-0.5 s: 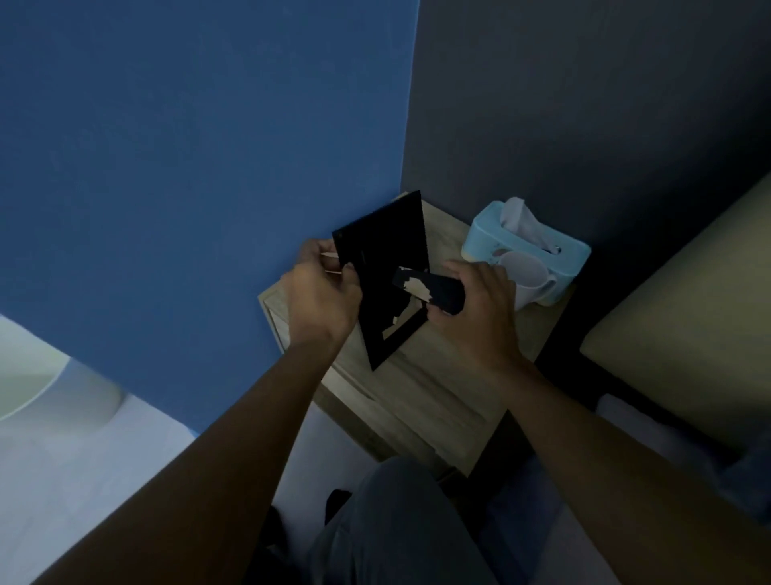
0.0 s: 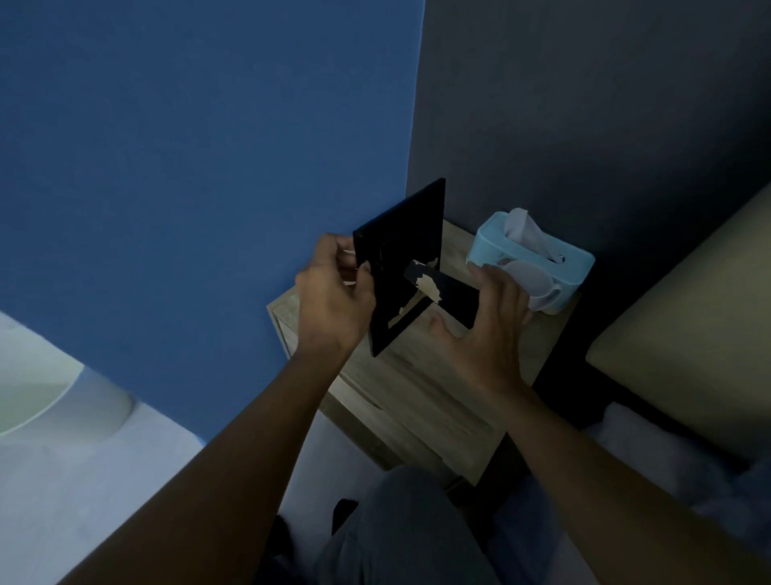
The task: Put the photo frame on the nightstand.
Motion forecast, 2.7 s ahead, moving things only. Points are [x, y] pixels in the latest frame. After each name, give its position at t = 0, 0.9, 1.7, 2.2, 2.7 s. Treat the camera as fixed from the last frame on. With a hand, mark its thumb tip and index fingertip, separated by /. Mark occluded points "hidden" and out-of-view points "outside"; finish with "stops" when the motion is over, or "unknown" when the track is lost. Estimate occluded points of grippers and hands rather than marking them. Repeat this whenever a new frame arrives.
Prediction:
photo frame with colorful border and black back: [401, 264] [408, 234] [414, 253] stops
left hand: [363, 261]/[356, 245] [436, 253]/[422, 232] [360, 264]/[370, 245] [364, 276]/[365, 246] [366, 289]/[361, 251]
right hand: [434, 317]/[469, 271] [426, 307]/[425, 299] [448, 288]/[448, 271] [447, 288]/[451, 275] [452, 288]/[454, 276]

